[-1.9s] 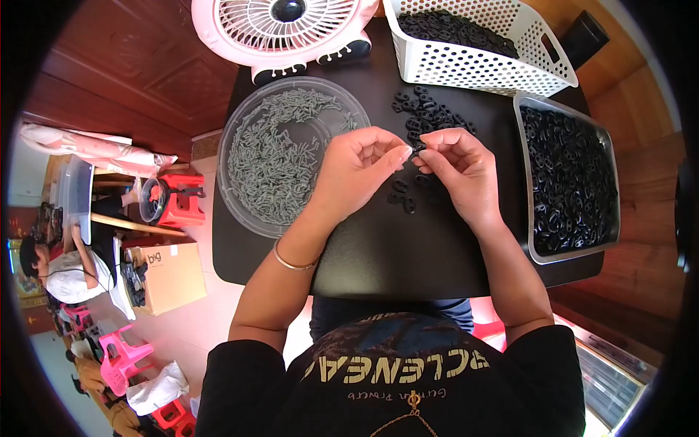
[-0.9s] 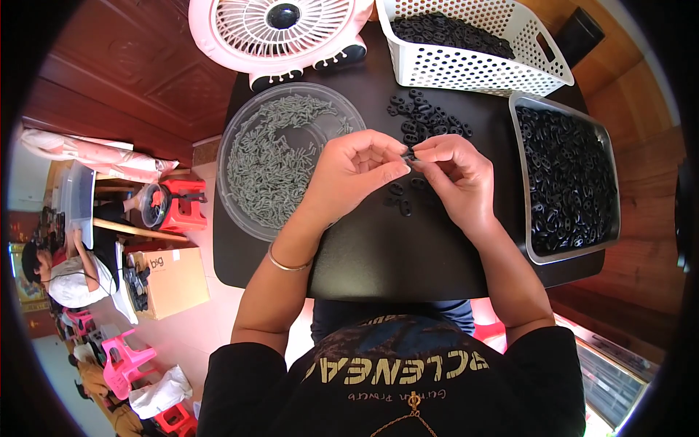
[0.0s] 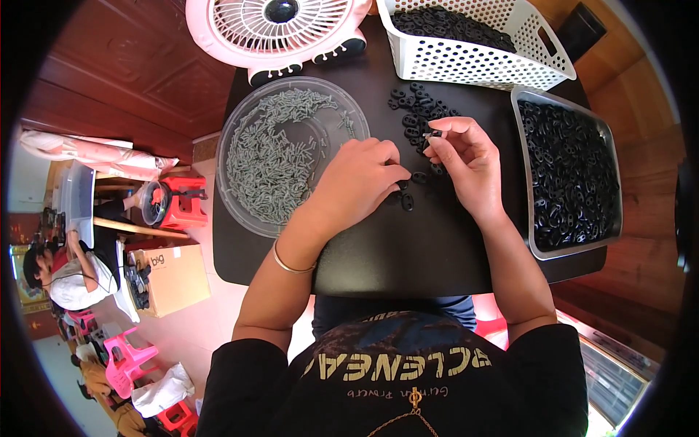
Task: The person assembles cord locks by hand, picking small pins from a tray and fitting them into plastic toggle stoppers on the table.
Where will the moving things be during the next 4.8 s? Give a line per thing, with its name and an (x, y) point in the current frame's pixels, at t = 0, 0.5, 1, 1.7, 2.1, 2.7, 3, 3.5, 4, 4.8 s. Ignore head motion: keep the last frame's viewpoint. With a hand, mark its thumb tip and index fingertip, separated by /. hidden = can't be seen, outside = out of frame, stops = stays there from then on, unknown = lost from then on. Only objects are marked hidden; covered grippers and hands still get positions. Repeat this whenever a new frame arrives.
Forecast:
black cord lock plunger: (434, 134) (424, 146) (422, 145) (422, 145) (422, 146) (419, 150) (420, 148) (419, 151) (419, 152) (417, 182)
black cord lock housing: (403, 184) (396, 146) (404, 144) (407, 144) (409, 145) (414, 149) (414, 147) (415, 150) (415, 151) (417, 181)
left hand: (398, 185)/(408, 176) (400, 151)/(407, 139) (404, 152)/(398, 135) (406, 153)/(407, 134) (408, 150)/(409, 131) (409, 157)/(414, 138) (409, 154)/(414, 135) (409, 157)/(416, 138) (408, 157)/(415, 137) (409, 172)/(395, 157)
right hand: (437, 138)/(435, 125) (428, 152)/(428, 137) (427, 149)/(430, 139) (428, 151)/(432, 141) (425, 154)/(432, 143) (424, 156)/(430, 148) (426, 154)/(430, 145) (427, 155)/(430, 148) (425, 158)/(426, 145) (417, 200)/(413, 174)

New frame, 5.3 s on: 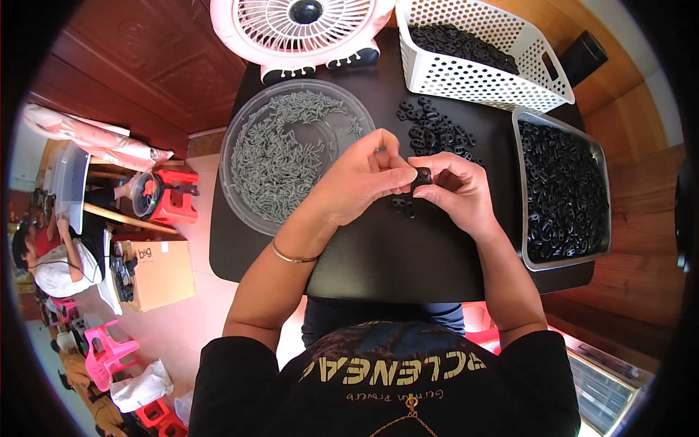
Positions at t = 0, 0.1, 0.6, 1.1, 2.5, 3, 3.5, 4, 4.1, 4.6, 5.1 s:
black cord lock plunger: (395, 204) (395, 204) (395, 204) (395, 204) (397, 195) (397, 189) (410, 166) (416, 158) stops
left hand: (412, 166)/(398, 154) (410, 164)/(397, 151) (412, 158)/(391, 148) (410, 167)/(390, 156) (363, 146)/(364, 137) (334, 151)/(337, 137) (349, 157)/(353, 151) (348, 161)/(345, 157) (351, 158)/(347, 156) (403, 158)/(404, 147) (405, 160)/(404, 140)
right hand: (420, 193)/(416, 160) (418, 189)/(413, 157) (422, 174)/(420, 144) (420, 180)/(416, 156) (412, 198)/(410, 184) (409, 192)/(406, 183) (419, 168)/(419, 160) (422, 160)/(422, 153) (424, 159)/(423, 152) stops

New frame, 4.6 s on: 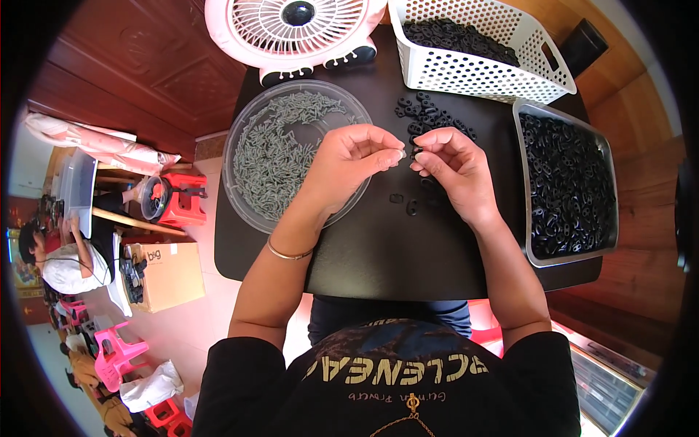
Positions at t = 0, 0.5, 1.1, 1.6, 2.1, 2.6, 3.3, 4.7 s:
black cord lock plunger: (417, 151) (415, 154) (413, 152) (415, 148) (417, 149) (415, 150) (410, 154) (432, 137)
black cord lock housing: (412, 208) (412, 208) (412, 208) (412, 208) (412, 208) (412, 208) (412, 208) (415, 159)
left hand: (400, 155)/(400, 144) (402, 157)/(401, 137) (407, 153)/(406, 135) (404, 147)/(402, 149) (405, 147)/(402, 145) (405, 144)/(406, 154) (404, 148)/(404, 149) (413, 168)/(413, 159)
right hand: (425, 153)/(423, 141) (423, 157)/(424, 145) (420, 157)/(421, 150) (424, 152)/(424, 142) (423, 151)/(422, 144) (426, 157)/(426, 155) (418, 158)/(422, 151) (435, 141)/(434, 129)

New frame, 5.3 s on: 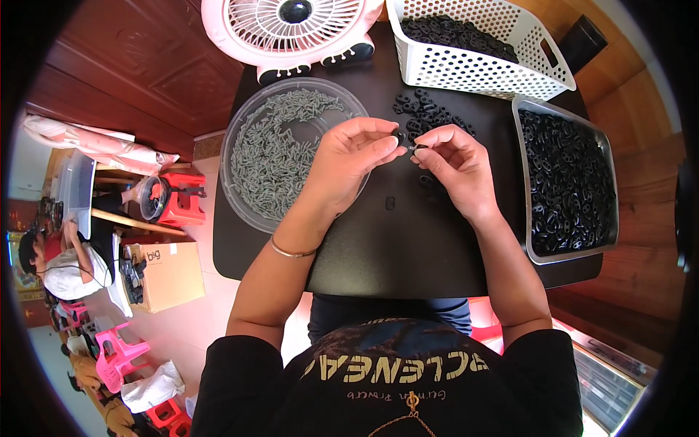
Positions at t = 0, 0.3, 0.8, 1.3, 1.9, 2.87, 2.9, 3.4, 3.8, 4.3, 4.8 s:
black cord lock plunger: (421, 146) (422, 144) (421, 143) (421, 145) (421, 145) (416, 147) (416, 147) (414, 160) (413, 165) (416, 173) outside
black cord lock housing: (399, 137) (405, 140) (406, 141) (413, 141) (416, 141) (413, 145) (413, 145) (413, 158) (413, 164) (416, 173) outside
left hand: (393, 140)/(398, 126) (398, 142)/(402, 130) (402, 145)/(400, 134) (407, 148)/(406, 136) (408, 150)/(406, 140) (402, 145)/(406, 137) (401, 144)/(405, 136) (404, 151)/(408, 137) (405, 156)/(402, 139) (406, 163)/(401, 145) (327, 106)/(319, 99)
right hand: (423, 151)/(424, 140) (424, 149)/(427, 138) (424, 149)/(428, 139) (424, 150)/(429, 142) (426, 149)/(431, 142) (422, 155)/(425, 136) (421, 156)/(424, 133) (410, 174)/(413, 145) (407, 177)/(411, 153) (410, 184)/(408, 160) (459, 2)/outside

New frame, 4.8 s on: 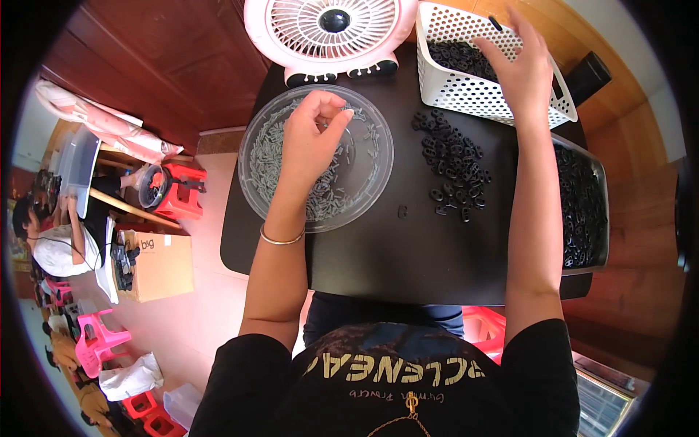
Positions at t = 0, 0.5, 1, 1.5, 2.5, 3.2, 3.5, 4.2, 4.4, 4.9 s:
black cord lock plunger: (402, 211) (402, 211) (405, 208) (410, 188) (436, 162) (433, 164) (435, 161) (435, 163) (439, 164) (432, 167)
small gray pins: hidden hidden hidden (383, 137) (427, 167) (427, 166) (426, 160) (429, 166) (424, 159) (427, 168)
left hand: (356, 114)/(348, 106) (348, 120)/(347, 111) (356, 141)/(348, 138) (382, 129)/(379, 127) (421, 164)/(417, 145) (425, 164)/(421, 142) (423, 160)/(423, 160) (424, 167)/(423, 161) (423, 155)/(424, 157) (426, 163)/(427, 167)
right hand: (485, 37)/(500, 23) (366, 130)/(362, 122) (412, 209)/(413, 195) (422, 188)/(418, 180) (442, 161)/(439, 156) (436, 167)/(437, 162) (440, 165)/(440, 158) (440, 167)/(438, 160) (446, 164)/(448, 160) (444, 170)/(444, 167)

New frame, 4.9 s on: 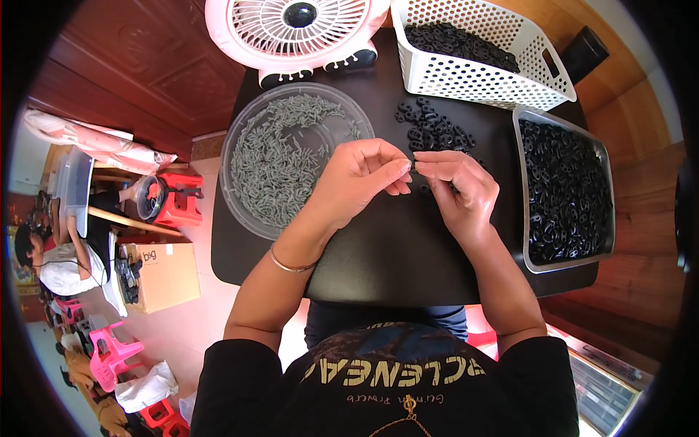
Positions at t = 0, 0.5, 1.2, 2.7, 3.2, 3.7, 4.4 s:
black cord lock plunger: (416, 165) (422, 160) (441, 137) (425, 158) (423, 160) (423, 161) (417, 174)
black cord lock housing: hidden hidden (423, 181) (417, 154) (419, 158) (419, 158) (418, 174)
left hand: (408, 161)/(411, 165) (411, 165)/(411, 157) (410, 187)/(423, 179) (410, 160)/(409, 147) (411, 162)/(411, 152) (413, 165)/(413, 155) (408, 169)/(398, 157)
right hand: (431, 166)/(430, 163) (430, 160)/(428, 153) (448, 141)/(446, 129) (429, 162)/(432, 153) (428, 164)/(435, 160) (427, 165)/(434, 159) (417, 182)/(416, 164)

